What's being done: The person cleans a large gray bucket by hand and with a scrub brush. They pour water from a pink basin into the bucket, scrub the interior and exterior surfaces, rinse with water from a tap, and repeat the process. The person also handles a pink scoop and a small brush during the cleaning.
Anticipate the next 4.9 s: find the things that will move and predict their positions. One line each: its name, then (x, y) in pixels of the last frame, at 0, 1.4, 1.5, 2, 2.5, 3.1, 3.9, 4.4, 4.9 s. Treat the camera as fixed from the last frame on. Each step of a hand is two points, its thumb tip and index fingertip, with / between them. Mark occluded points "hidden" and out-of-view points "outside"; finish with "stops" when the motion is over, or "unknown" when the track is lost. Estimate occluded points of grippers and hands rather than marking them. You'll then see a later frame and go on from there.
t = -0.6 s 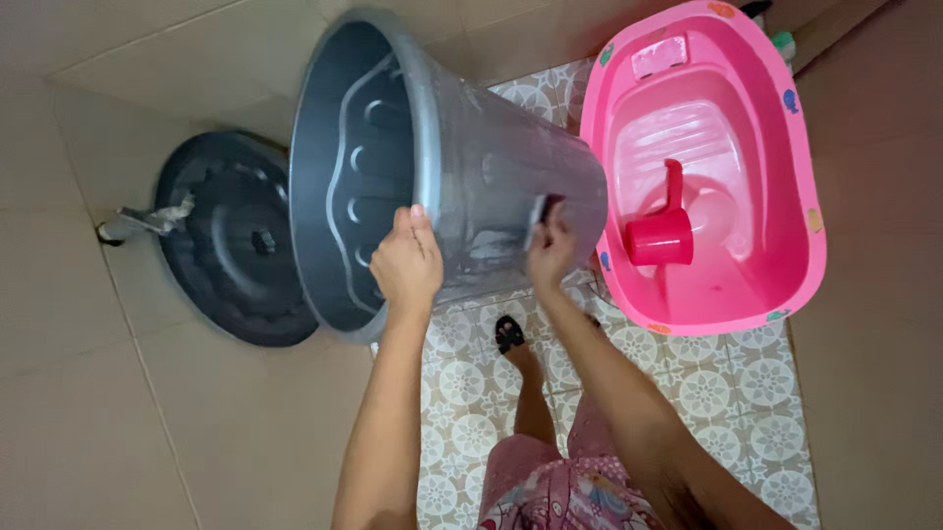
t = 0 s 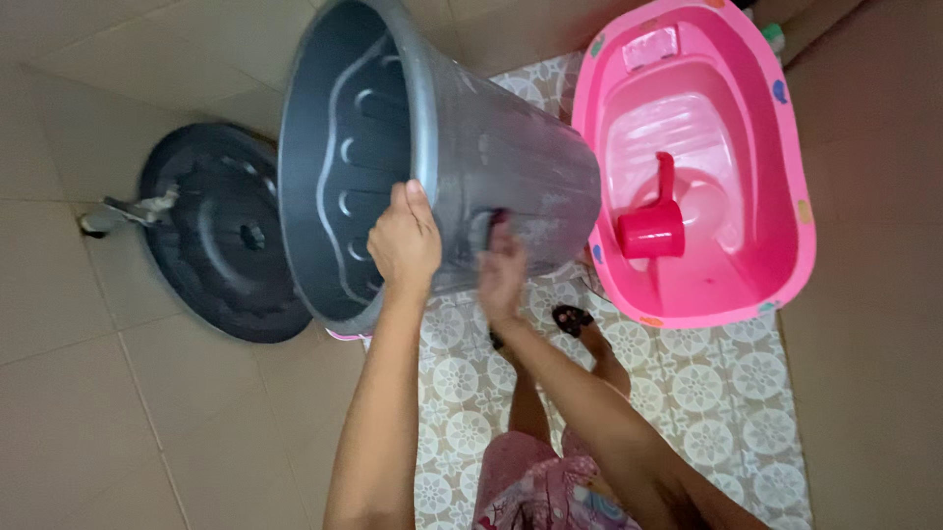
large gray bucket: (427, 169) (394, 200) (391, 203) (369, 236) (372, 199) (364, 214) (399, 220) (433, 227) (450, 386)
black scrub brush with yellow and white bristles: (495, 231) (490, 132) (484, 116) (527, 110) (470, 209) (527, 205) (462, 143) stops
left hand: (414, 182)/(413, 198) (445, 334)/(409, 313) (440, 326)/(402, 311) (438, 325)/(402, 321) (419, 229)/(384, 243) (410, 245)/(376, 265) (510, 273)/(471, 286) (425, 349)/(395, 374) outside
right hand: (484, 255)/(495, 227) (479, 162)/(457, 148) (462, 144)/(443, 141) (521, 128)/(494, 123) (460, 232)/(476, 204) (509, 205)/(510, 204) (584, 131)/(564, 155) (540, 189)/(538, 144) (520, 342)/(525, 335)

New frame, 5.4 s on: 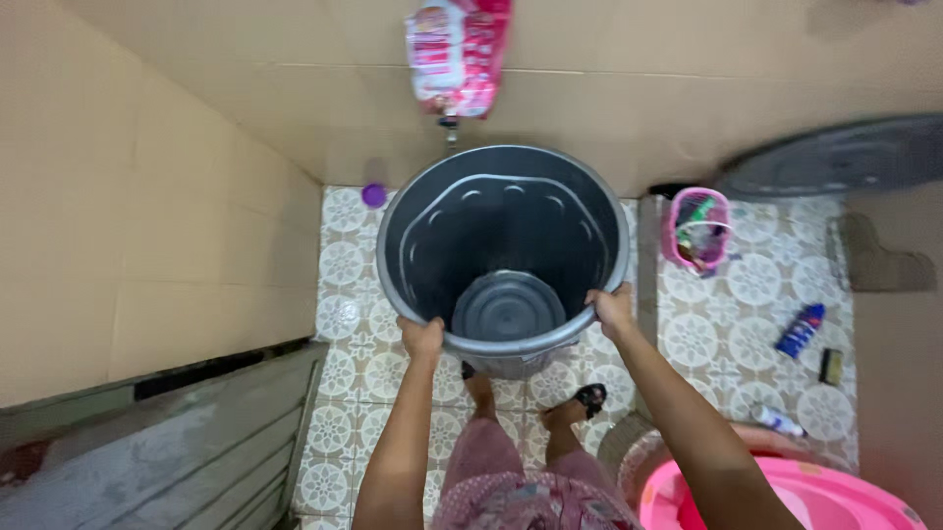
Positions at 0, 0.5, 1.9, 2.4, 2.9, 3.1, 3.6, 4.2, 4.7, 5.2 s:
large gray bucket: (504, 258) (456, 247) (467, 241) stops
left hand: (438, 321)/(405, 317) (407, 321)/(369, 320) (454, 167)/(460, 163) (451, 162)/(458, 164) (437, 184)/(445, 184) (416, 203)/(413, 199) (460, 246)/(458, 237) (631, 358)/(632, 353) (666, 475)/(665, 469) (642, 446)/(640, 443)
right hand: (586, 295)/(604, 280) (520, 270)/(545, 266) (472, 163)/(460, 165) (465, 154)/(453, 157) (500, 169)/(496, 163) (531, 177)/(528, 169) (619, 271)/(618, 261) (734, 482)/(734, 471) outside (711, 525)/(710, 522)

